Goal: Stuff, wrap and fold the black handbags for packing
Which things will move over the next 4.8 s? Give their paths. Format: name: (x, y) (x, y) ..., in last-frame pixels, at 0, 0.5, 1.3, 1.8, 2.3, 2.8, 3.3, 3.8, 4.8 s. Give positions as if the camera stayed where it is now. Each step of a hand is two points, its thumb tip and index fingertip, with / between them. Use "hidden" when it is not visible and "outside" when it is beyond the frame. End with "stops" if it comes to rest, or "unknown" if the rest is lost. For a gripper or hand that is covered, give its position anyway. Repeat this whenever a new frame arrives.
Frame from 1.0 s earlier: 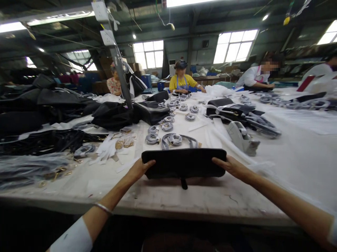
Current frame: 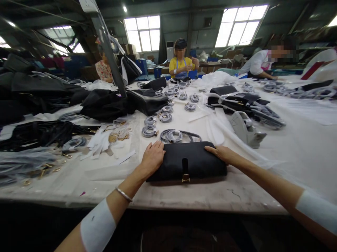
black handbag: (186, 161) (185, 159) (180, 160) (179, 159) stops
translucent tissue wrapping strip: hidden hidden (253, 161) (253, 163) (248, 155) (262, 153) (263, 152) (270, 159) (262, 155)
left hand: (163, 152)/(164, 145) (163, 150)/(164, 144) (186, 163)/(187, 154) stops
right hand: (205, 147)/(213, 155) (176, 180)/(174, 158) (199, 158)/(194, 149) (226, 154)/(227, 157) (221, 152)/(226, 152) (235, 148)/(236, 153) (245, 148)/(247, 151) (258, 153)/(263, 154) (257, 152)/(257, 152)

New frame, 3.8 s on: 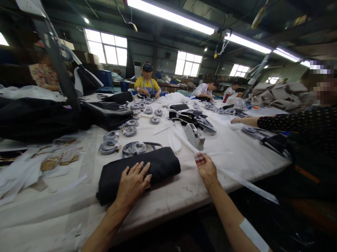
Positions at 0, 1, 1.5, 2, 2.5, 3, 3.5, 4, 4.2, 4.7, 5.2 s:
black handbag: (139, 172) (140, 171) (138, 174) (142, 170) (144, 170) (144, 170) (144, 169) stops
translucent tissue wrapping strip: (206, 155) (201, 153) (158, 164) (151, 172) (153, 173) (154, 173) (155, 172) (149, 176) stops
left hand: (147, 175)/(149, 164) (147, 176)/(150, 164) (148, 175)/(150, 165) (136, 171)/(141, 161) (137, 182)/(131, 183) (134, 173)/(132, 176) (133, 178)/(133, 174) (93, 202)/(90, 206) (70, 219)/(69, 217) (95, 193)/(94, 196) (128, 188)/(131, 188)
right hand: (201, 153)/(204, 153) (199, 152)/(200, 153) (159, 167)/(156, 161) (146, 184)/(138, 176) (141, 189)/(139, 170) (139, 193)/(142, 168) (140, 202)/(134, 181) (139, 197)/(133, 181) (140, 197)/(133, 181) (138, 199)/(133, 180) (136, 202)/(133, 179)

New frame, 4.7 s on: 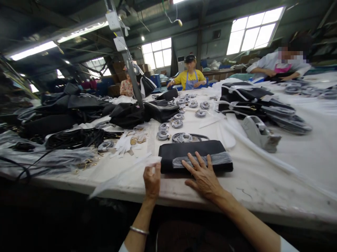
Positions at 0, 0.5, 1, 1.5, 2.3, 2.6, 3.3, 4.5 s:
translucent tissue wrapping strip: (197, 161) (196, 163) (197, 164) (197, 162) (196, 160) (197, 159) (196, 159) (185, 158)
left hand: (158, 163)/(157, 164) (179, 166)/(181, 167) (184, 161)/(184, 161) (186, 164)/(184, 166) (188, 163)/(186, 164) (189, 162)/(187, 164) (181, 160)/(181, 157) (208, 169)/(212, 158)
right hand: (187, 178)/(183, 162) (185, 179)/(183, 161) (186, 179)/(182, 160) (186, 180)/(184, 159) (210, 155)/(207, 157) (217, 153)/(216, 156) (216, 153)/(217, 155) (218, 154)/(218, 154)

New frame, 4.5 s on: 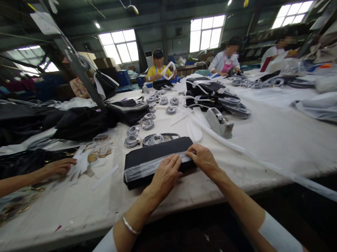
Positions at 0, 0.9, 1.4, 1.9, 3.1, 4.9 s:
right hand: (187, 152)/(188, 152) (216, 141)/(212, 137) (223, 116)/(224, 120) (231, 118)/(232, 122) (192, 153)/(194, 146) unknown

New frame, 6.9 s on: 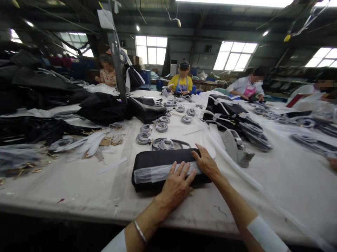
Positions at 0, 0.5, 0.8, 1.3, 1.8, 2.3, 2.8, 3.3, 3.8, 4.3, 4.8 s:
black handbag: (170, 168) (175, 168) (175, 167) (185, 219) (182, 192) (172, 185) (172, 185) (176, 188) (176, 196) (170, 190) (180, 183)
translucent tissue wrapping strip: (164, 173) (174, 169) (173, 169) hidden hidden hidden hidden hidden hidden hidden hidden
white foam strip: (209, 142) (209, 142) (209, 142) (209, 142) (209, 142) (209, 142) (209, 140) (212, 132) (204, 160) (233, 158) (220, 150)
left hand: (194, 189)/(196, 171) (146, 167)/(145, 156) (144, 163)/(139, 155) (130, 232)/(138, 218) (138, 192)/(148, 178) (145, 164)/(142, 167) (146, 163)/(141, 166) (151, 162)/(146, 155) (204, 159)/(199, 164) (196, 166)/(205, 169) (197, 165)/(202, 168)
right hand: (192, 152)/(195, 145) (193, 151)/(198, 147) (198, 149)/(198, 153) (236, 199)/(225, 197) (220, 180)/(218, 171) (210, 174)/(205, 171) (205, 151)/(212, 147) (218, 147)/(214, 140) (212, 180)/(207, 163) (225, 162)/(225, 164) (212, 156)/(213, 157)

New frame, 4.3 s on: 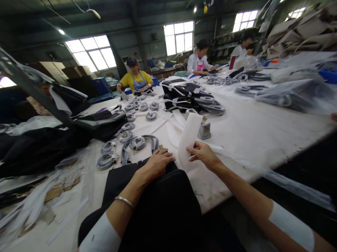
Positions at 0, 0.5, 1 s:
black handbag: (145, 206) (152, 194) (150, 192)
white foam strip: (188, 141) (179, 137) (174, 159)
left hand: (166, 163)/(176, 161) (165, 163)/(170, 163) (166, 159)/(170, 160)
right hand: (185, 147)/(188, 147) (176, 146)/(178, 146) (175, 170)/(179, 169)

